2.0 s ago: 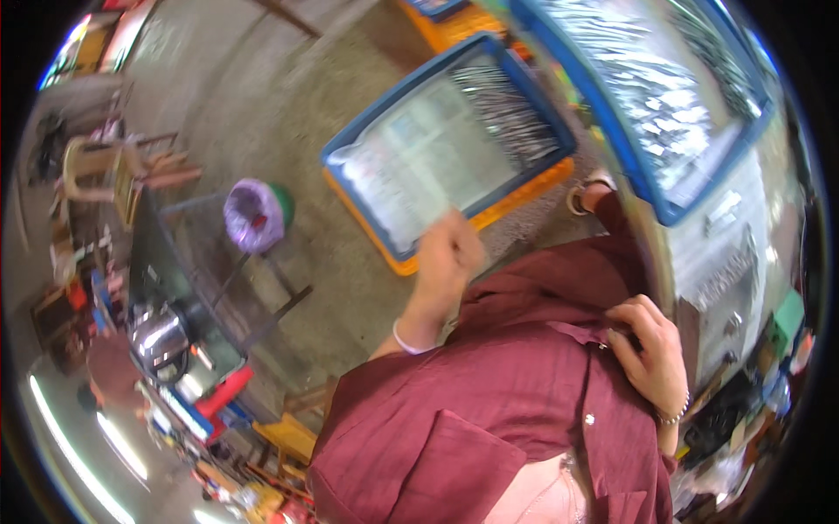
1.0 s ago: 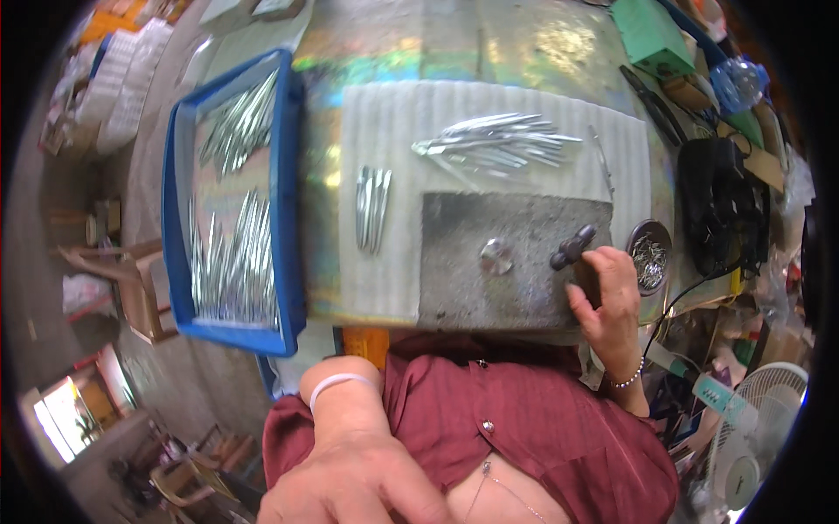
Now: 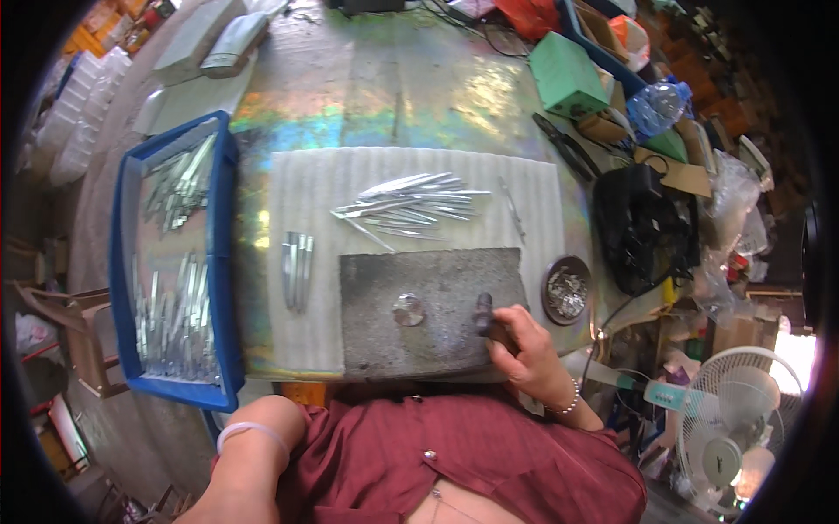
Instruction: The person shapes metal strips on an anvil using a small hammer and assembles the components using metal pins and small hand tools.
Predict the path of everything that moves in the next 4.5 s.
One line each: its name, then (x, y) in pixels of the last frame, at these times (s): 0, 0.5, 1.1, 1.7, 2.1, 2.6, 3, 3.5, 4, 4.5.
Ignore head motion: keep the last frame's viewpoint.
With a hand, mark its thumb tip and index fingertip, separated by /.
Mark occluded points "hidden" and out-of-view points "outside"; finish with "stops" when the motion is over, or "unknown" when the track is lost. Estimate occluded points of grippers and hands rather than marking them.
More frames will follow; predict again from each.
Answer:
small ball-peen hammer with wooden handle: (493, 326) (491, 333) (529, 324) (578, 272) (582, 271) (521, 191) (542, 194) (580, 271) (588, 267) (602, 269)
tapered silver metal strip: hidden (383, 204) (360, 210) (351, 333) (348, 327) (337, 339) (364, 332) (337, 324) (356, 324) (349, 316)
right hand: (493, 343)/(495, 316) (484, 349)/(480, 332) (514, 336)/(513, 322) (570, 284)/(579, 282) (576, 282)/(583, 284) (522, 210)/(530, 196) (542, 211)/(549, 195) (569, 279)/(578, 274) (579, 276)/(586, 278) (583, 290)/(587, 282)

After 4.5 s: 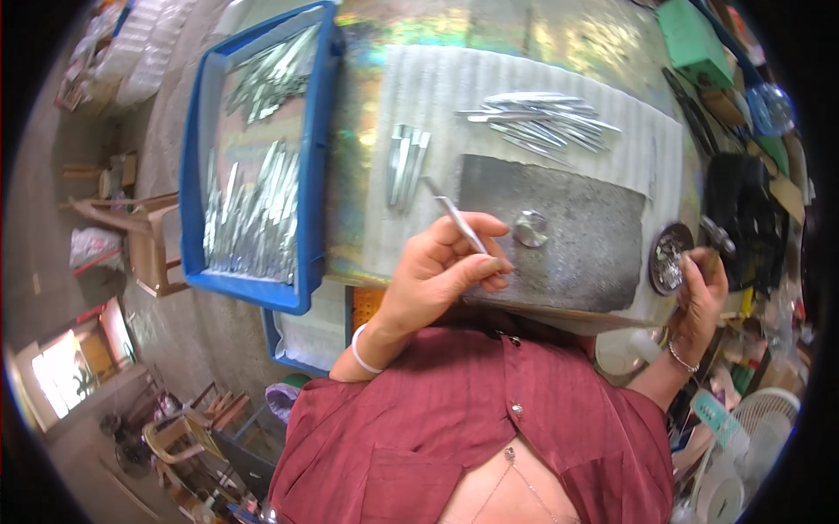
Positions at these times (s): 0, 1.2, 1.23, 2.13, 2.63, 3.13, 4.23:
small ball-peen hammer with wooden handle: (711, 249) (600, 255) (600, 256) (543, 225) (593, 239) (595, 239) (590, 255)
tapered silver metal strip: (461, 224) (500, 236) (501, 236) (450, 215) (476, 216) (477, 220) (544, 254)
left hand: (492, 257)/(502, 226) (511, 257)/(523, 250) (511, 258)/(522, 250) (485, 237)/(486, 225) (510, 234)/(519, 228) (514, 232)/(519, 229) (523, 251)/(537, 235)
right hand: (689, 264)/(694, 258) (554, 291)/(557, 272) (554, 291)/(557, 273) (527, 247)/(542, 205) (572, 266)/(568, 233) (568, 271)/(567, 242) (589, 308)/(600, 264)

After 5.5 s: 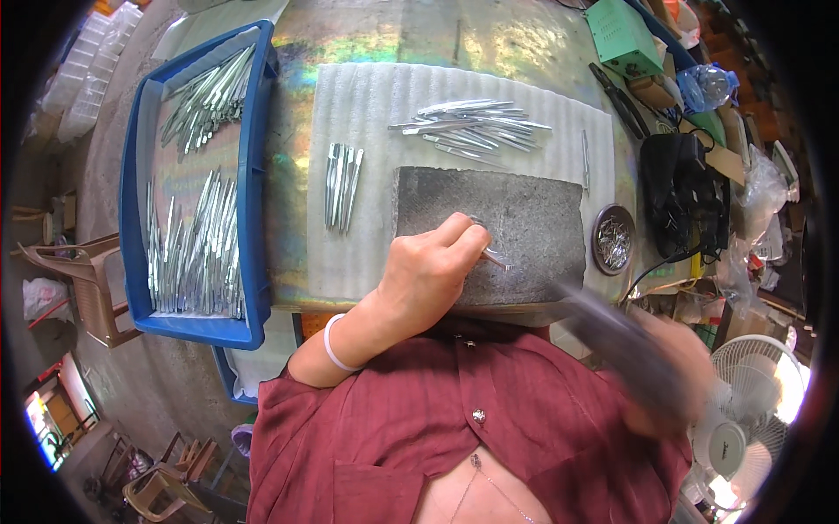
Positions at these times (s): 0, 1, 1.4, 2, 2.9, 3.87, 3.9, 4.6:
small ball-peen hammer with wooden handle: (627, 351) (537, 222) stops
tapered silver metal strip: (485, 254) (444, 189) (425, 198) (452, 254) (484, 271) (484, 299) stops
slim metal compass leg with screw: (586, 160) (586, 160) (586, 160) (598, 147) (503, 267) (489, 311) stops
left hand: (473, 250)/(477, 244) (466, 210)/(467, 187) (441, 207)/(450, 203) (462, 263)/(475, 241) (483, 289)/(478, 274) (490, 283)/(485, 284) (491, 281)/(487, 283) (501, 276)/(491, 280)
right hand: (605, 362)/(628, 326) (650, 366)/(648, 382) (635, 293)/(620, 283) (600, 152)/(601, 135) (491, 279)/(496, 263) (494, 239)/(503, 258) (493, 238)/(503, 257) (504, 235)/(508, 254)

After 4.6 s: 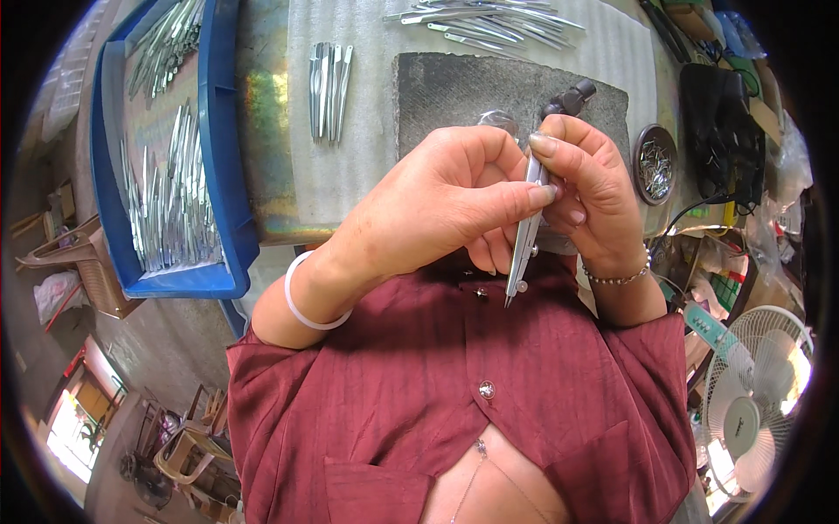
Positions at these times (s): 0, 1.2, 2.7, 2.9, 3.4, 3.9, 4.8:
tapered silver metal strip: (527, 220) (480, 124) (471, 210) (475, 215) (507, 234) (548, 205) (541, 211)
slim metal compass leg with screw: (531, 236) (650, 169) (513, 136) (519, 145) (559, 167) (594, 154) (583, 158)
left hand: (545, 190)/(530, 194) (457, 113)/(454, 100) (472, 217)/(472, 214) (482, 227)/(471, 223) (522, 252)/(494, 235) (543, 225)/(531, 209) (541, 219)/(529, 212)
right hand: (546, 135)/(551, 161) (605, 177)/(619, 153) (469, 167)/(472, 171) (476, 174)/(476, 177) (523, 185)/(510, 191) (563, 161)/(551, 168) (546, 174)/(540, 175)

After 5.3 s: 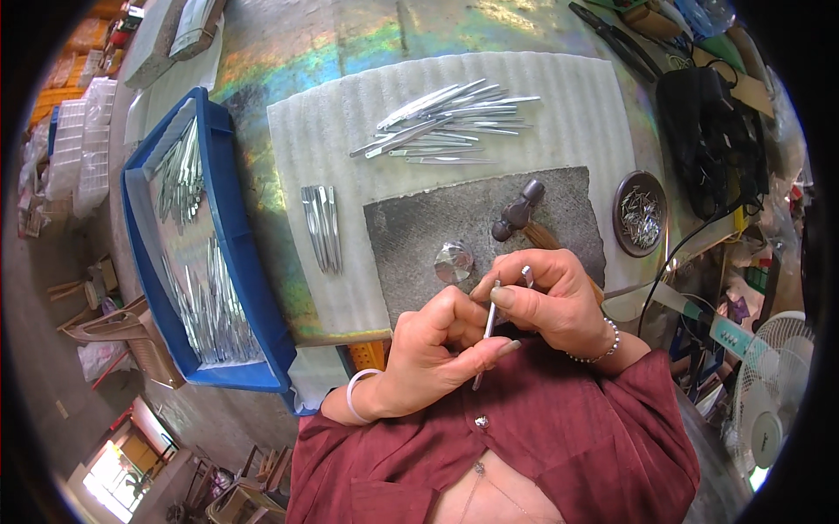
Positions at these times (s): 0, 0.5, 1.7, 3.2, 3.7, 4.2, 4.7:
small ball-peen hammer with wooden handle: (537, 233) (537, 233) (537, 233) (537, 236) (539, 236) (621, 223) (651, 195)
tapered silver metal strip: (488, 333) (488, 333) (459, 342) (299, 225) (300, 228) (301, 232) (302, 235)
tapered silver metal strip: (405, 138) (405, 138) (405, 138) (405, 138) (396, 141) (353, 150) (392, 280)
slim metal compass leg with screw: (528, 278) (602, 93) (595, 121) stops
left hand: (495, 343)/(476, 329) (497, 343)/(485, 331) (466, 344)/(465, 339) (312, 214)/(299, 202) (360, 158)/(349, 144) (312, 203)/(302, 196) (362, 295)/(359, 293)
right hand: (501, 294)/(483, 292) (601, 94)/(596, 72) (457, 308)/(459, 304) (553, 265)/(557, 235) (554, 268)/(554, 223) (602, 249)/(608, 219) (645, 212)/(656, 204)

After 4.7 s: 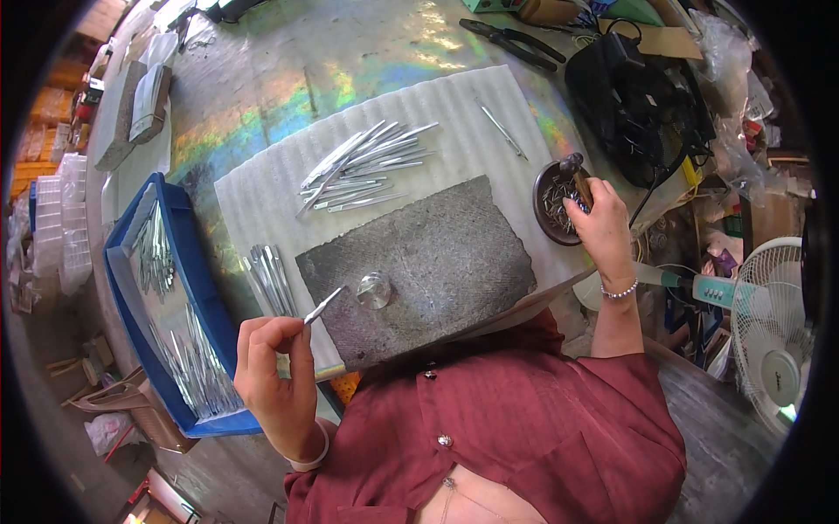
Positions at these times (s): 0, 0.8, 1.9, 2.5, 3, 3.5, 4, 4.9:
small ball-peen hammer with wooden handle: (578, 181) (587, 175) (398, 292) (412, 273) (408, 260) (411, 260) (415, 273) (407, 354)
tapered silver metal strip: (316, 313) (303, 316) (334, 320) (311, 321) (324, 308) (335, 316) (392, 330) (409, 301)
left hand: (300, 330)/(294, 327) (334, 307)/(331, 296) (356, 335)/(363, 319) (336, 324)/(340, 315) (364, 303)/(364, 297) (367, 303)/(365, 300) (376, 314)/(377, 298) (381, 307)/(385, 296)
right hand: (575, 199)/(585, 187) (577, 197)/(581, 195) (402, 346)/(402, 328) (416, 310)/(401, 268) (422, 291)/(413, 259) (429, 289)/(415, 257) (432, 309)/(414, 257) (457, 376)/(426, 335)

